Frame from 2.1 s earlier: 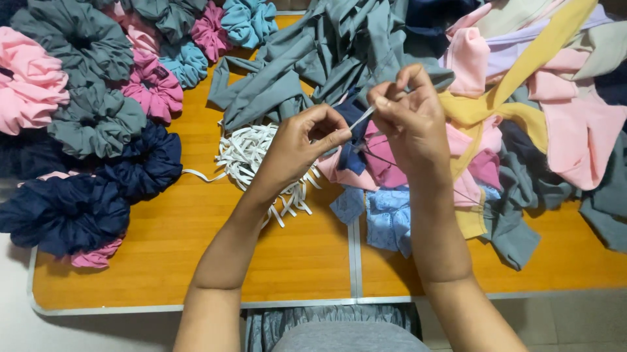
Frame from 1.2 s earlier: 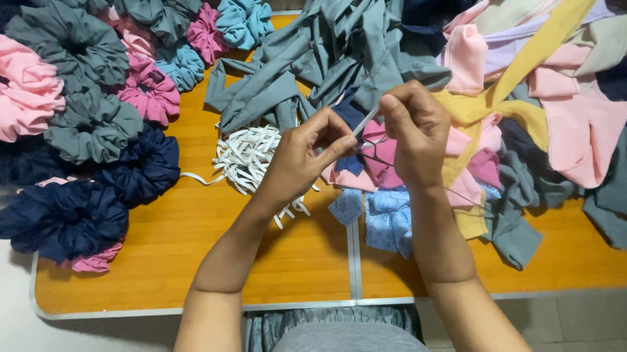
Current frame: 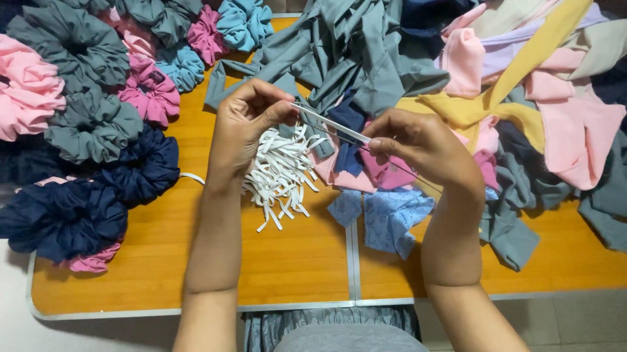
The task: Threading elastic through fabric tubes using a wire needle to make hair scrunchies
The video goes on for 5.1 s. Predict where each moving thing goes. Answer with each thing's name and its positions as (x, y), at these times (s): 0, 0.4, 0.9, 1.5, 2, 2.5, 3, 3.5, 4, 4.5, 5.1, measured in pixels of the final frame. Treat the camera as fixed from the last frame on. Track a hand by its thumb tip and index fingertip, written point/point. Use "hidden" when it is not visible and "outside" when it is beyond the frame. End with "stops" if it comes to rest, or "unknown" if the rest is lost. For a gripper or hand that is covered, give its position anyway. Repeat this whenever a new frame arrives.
white elastic strip: (331, 123) (310, 111) (276, 104) (259, 114) (243, 115) (279, 106) (381, 49) (432, 39) (447, 53) (404, 62) (382, 109)
long wire needle: (377, 154) (350, 141) (313, 128) (297, 130) (273, 126) (308, 120) (380, 87) (421, 72) (444, 88) (419, 79) (397, 117)
grey-green fabric tube: (257, 80) (257, 80) (257, 80) (257, 80) (257, 80) (257, 80) (257, 80) (257, 80) (261, 96) (248, 76) (244, 89)
yellow fabric strip: (470, 137) (470, 137) (470, 137) (470, 137) (470, 137) (470, 137) (465, 148) (470, 140) (432, 167) stops
left hand: (292, 103)/(290, 97) (253, 78)/(254, 79) (182, 66)/(178, 66) (149, 66)/(146, 69) (113, 71)/(115, 74) (59, 80)/(36, 41) (381, 178)/(394, 161) (403, 208)/(412, 156) (328, 124)/(303, 124) (221, 76)/(216, 48) (253, 70)/(235, 70)
right hand: (369, 145)/(363, 140) (362, 145)/(359, 137) (372, 145)/(366, 137) (366, 161)/(359, 152) (363, 162)/(367, 159) (352, 145)/(354, 147) (374, 97)/(377, 95) (414, 83)/(417, 83) (440, 106)/(448, 112) (464, 130)/(466, 133) (491, 156)/(493, 162)

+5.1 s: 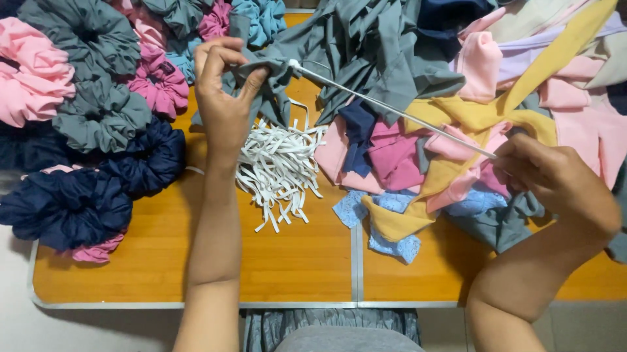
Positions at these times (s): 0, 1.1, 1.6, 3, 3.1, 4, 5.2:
white elastic strip: (392, 110) (404, 131) (398, 158) hidden hidden hidden hidden
long wire needle: (407, 118) (408, 134) hidden hidden hidden hidden hidden
grey-green fabric tube: (261, 83) (240, 70) (249, 116) (246, 119) (254, 129) (266, 131) (337, 123)
left hand: (266, 64)/(247, 63) (306, 104)/(306, 88) (394, 155)/(388, 157) (398, 163)/(406, 156) (405, 172)/(397, 159) (407, 171)/(408, 148) (329, 125)/(309, 64)
right hand: (501, 162)/(502, 168) (493, 169)/(489, 161) (405, 166)/(405, 162) (416, 177)/(397, 128) (422, 181)/(399, 143) (417, 188)/(399, 137) (470, 170)/(454, 143)

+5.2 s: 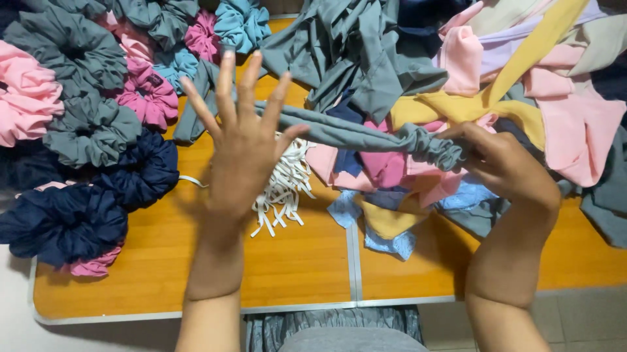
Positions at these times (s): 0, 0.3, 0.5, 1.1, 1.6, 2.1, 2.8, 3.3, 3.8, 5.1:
white elastic strip: hidden hidden hidden hidden hidden hidden hidden hidden (236, 116) (270, 96)
long wire needle: hidden hidden hidden hidden hidden hidden hidden hidden (246, 111) (280, 102)
grey-green fabric tube: (318, 127) (339, 123) (281, 142) (342, 128) (340, 138) (295, 137) (368, 138) (360, 138) (382, 138) (388, 127)
left hand: (314, 129)/(290, 70) (348, 124)/(330, 119) (391, 159)/(387, 143) (337, 122)/(316, 122) (320, 136)/(350, 105) (369, 149)/(378, 139) (342, 132)/(320, 129) (285, 102)/(280, 69) (373, 151)/(379, 115) (229, 90)/(230, 68)
right hand: (460, 165)/(441, 139) (453, 153)/(427, 132) (442, 162)/(412, 145) (451, 153)/(432, 136) (450, 157)/(430, 143) (437, 162)/(415, 143) (438, 158)/(420, 141) (451, 155)/(430, 140) (440, 154)/(422, 142) (460, 150)/(443, 134)

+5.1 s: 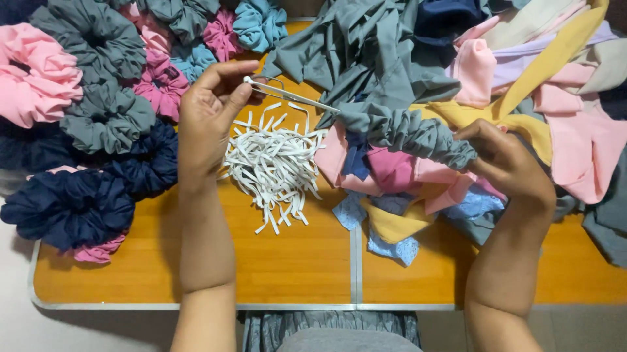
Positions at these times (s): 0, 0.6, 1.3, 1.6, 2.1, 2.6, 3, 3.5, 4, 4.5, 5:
white elastic strip: (289, 95) (293, 94) (281, 92) (253, 88) (276, 89) (279, 94) (301, 95) (298, 93) (300, 96) (301, 82) (293, 81)
long wire needle: (299, 101) (298, 98) (286, 98) (281, 104) (282, 98) (279, 97) (265, 83) (262, 79) (263, 86) (287, 91) (292, 94)
grey-green fabric tube: (404, 132) (411, 131) (395, 132) (397, 133) (389, 126) (392, 121) (393, 119) (390, 117) (386, 119) (382, 119) (370, 121)
left hand: (252, 85)/(255, 64) (245, 87)/(243, 73) (224, 63)/(220, 65) (167, 56)/(164, 55) (223, 62)/(222, 66) (235, 66)/(237, 72) (247, 70)/(247, 69) (286, 89)/(255, 67) (288, 89)/(256, 68) (282, 87)/(257, 66) (292, 83)/(284, 89)
right hand: (471, 159)/(455, 142) (473, 158)/(459, 141) (461, 159)/(444, 143) (461, 157)/(448, 147) (460, 154)/(443, 139) (455, 149)/(443, 134) (451, 146)/(443, 133) (450, 145)/(441, 135) (453, 151)/(436, 135) (450, 153)/(433, 136) (439, 154)/(423, 139)

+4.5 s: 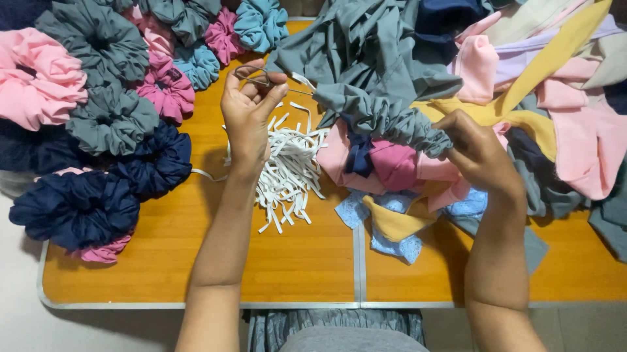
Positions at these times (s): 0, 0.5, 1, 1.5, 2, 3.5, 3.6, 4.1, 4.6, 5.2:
white elastic strip: (303, 81) (295, 80) (270, 64) (239, 55) (325, 101) (319, 89) (312, 94) (246, 60) (337, 107) (307, 88)
long wire needle: (289, 90) (294, 93) (257, 91) hidden hidden hidden hidden hidden hidden hidden
grey-green fabric tube: (384, 116) (372, 119) (355, 120) (343, 122) (355, 136) (373, 130) (364, 140) (337, 139) (367, 152) (354, 146)
left hand: (283, 86)/(259, 65) (293, 82)/(286, 88) (280, 75)/(272, 82) (244, 72)/(244, 79) (326, 108)/(327, 110) (323, 104)/(331, 110) (315, 109)/(319, 112) (252, 80)/(265, 71) (334, 124)/(336, 130) (303, 103)/(319, 92)
right hand: (453, 150)/(436, 133) (442, 151)/(425, 136) (422, 159)/(410, 140) (423, 151)/(414, 141) (394, 157)/(382, 139) (417, 160)/(411, 133) (405, 168)/(398, 136) (423, 159)/(418, 142) (408, 173)/(401, 143) (414, 163)/(412, 138)

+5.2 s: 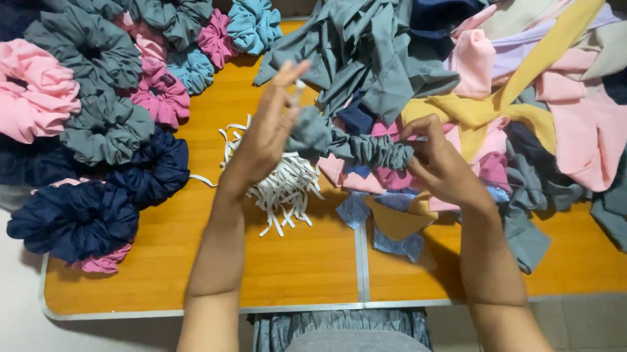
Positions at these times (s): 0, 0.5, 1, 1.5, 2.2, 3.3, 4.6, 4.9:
white elastic strip: (298, 90) (218, 71) (345, 120) (247, 72) (320, 136) (340, 157) (292, 136) (338, 173)
grey-green fabric tube: (348, 146) (336, 125) (365, 162) (329, 136) (355, 153) (345, 158) (314, 149) (332, 183)
left hand: (294, 105)/(309, 94) (230, 91)/(234, 89) (337, 137)/(342, 143) (257, 100)/(265, 99) (337, 172)/(353, 154) (328, 160)/(345, 154) (286, 143)/(296, 141) (328, 169)/(326, 175)
right hand: (408, 160)/(405, 136) (445, 146)/(451, 119) (422, 158)/(420, 139) (408, 147)/(408, 125) (396, 157)/(394, 136) (383, 157)/(380, 135) (367, 167)/(365, 146) (364, 165)/(364, 154)

